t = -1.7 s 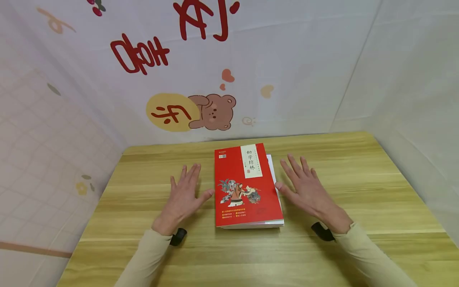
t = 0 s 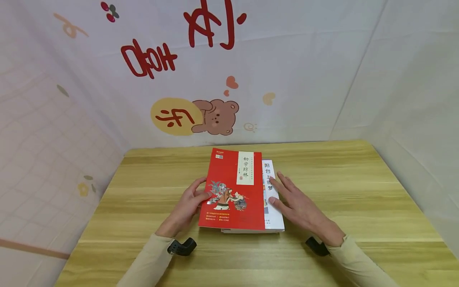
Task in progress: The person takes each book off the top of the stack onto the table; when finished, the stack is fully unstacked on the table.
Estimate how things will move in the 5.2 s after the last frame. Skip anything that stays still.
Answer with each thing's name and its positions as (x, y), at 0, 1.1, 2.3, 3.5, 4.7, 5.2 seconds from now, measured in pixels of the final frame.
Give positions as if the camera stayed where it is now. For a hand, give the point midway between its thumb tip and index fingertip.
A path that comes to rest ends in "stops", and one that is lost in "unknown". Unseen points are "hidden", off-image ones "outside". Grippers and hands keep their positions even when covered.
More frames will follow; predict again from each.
red book: (234, 188) (197, 175) (151, 168) (147, 177) (140, 178) (140, 178)
left hand: (209, 185) (169, 175) (125, 168) (145, 179) (178, 187) (208, 194)

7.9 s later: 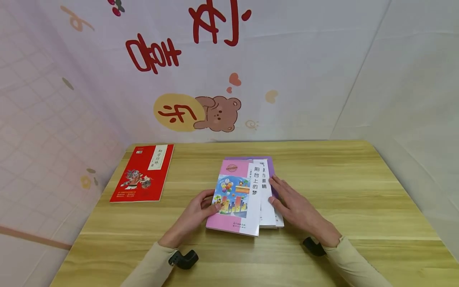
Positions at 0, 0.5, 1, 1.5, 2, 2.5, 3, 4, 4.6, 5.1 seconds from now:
pink book with city cover: (235, 196) (224, 197) (212, 189) (201, 174) (193, 165) (189, 163) (190, 161) (187, 165) stops
left hand: (219, 199) (205, 199) (192, 192) (180, 179) (172, 170) (169, 167) (170, 164) (172, 166) (191, 172) (213, 181)

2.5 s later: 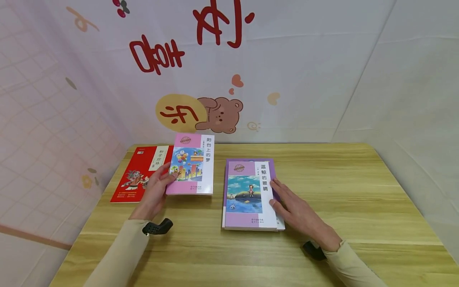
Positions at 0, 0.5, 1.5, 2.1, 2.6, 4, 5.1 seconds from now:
left hand: (171, 168) (171, 164) (173, 167) (193, 173) (214, 182) (230, 193) (229, 194)

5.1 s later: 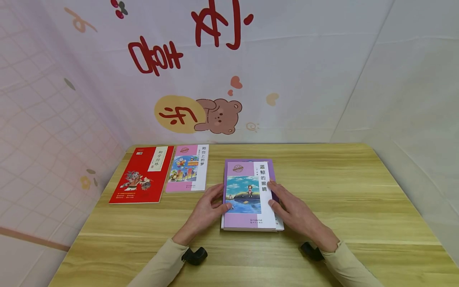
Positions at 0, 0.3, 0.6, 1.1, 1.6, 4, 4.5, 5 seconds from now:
lilac book with whale cover: (249, 194) (245, 196) (243, 198) (234, 202) (218, 206) (117, 240) (111, 244) (106, 248)
left hand: (228, 195) (227, 195) (224, 195) (216, 197) (200, 201) (97, 233) unknown

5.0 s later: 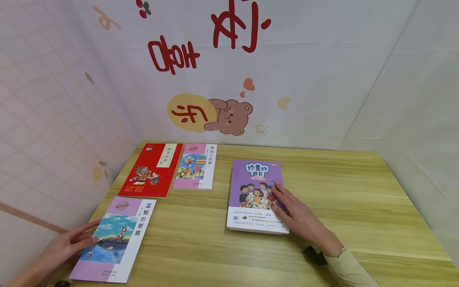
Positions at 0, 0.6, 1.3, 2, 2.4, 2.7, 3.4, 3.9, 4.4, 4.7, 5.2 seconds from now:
purple book with children cover: (257, 195) (257, 195) (257, 195) (257, 195) (257, 195) (257, 195) (258, 195) (256, 195) (252, 196) (249, 197) (237, 204)
left hand: (95, 230) (94, 232) (142, 206) (192, 197) (211, 191) (222, 192) (233, 195) (232, 195) (227, 194) (225, 193) (214, 198)

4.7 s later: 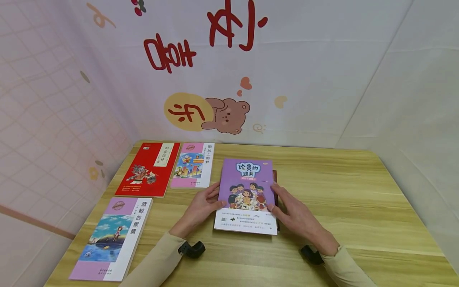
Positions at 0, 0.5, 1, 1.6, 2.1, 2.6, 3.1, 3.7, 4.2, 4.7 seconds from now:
purple book with children cover: (246, 195) (234, 202) (233, 203) (221, 206) (202, 218) (185, 224) (177, 230) (178, 232) stops
left hand: (222, 192) (211, 197) (211, 197) (197, 198) (180, 209) (163, 218) (157, 224) (156, 227) (147, 223) (172, 209)

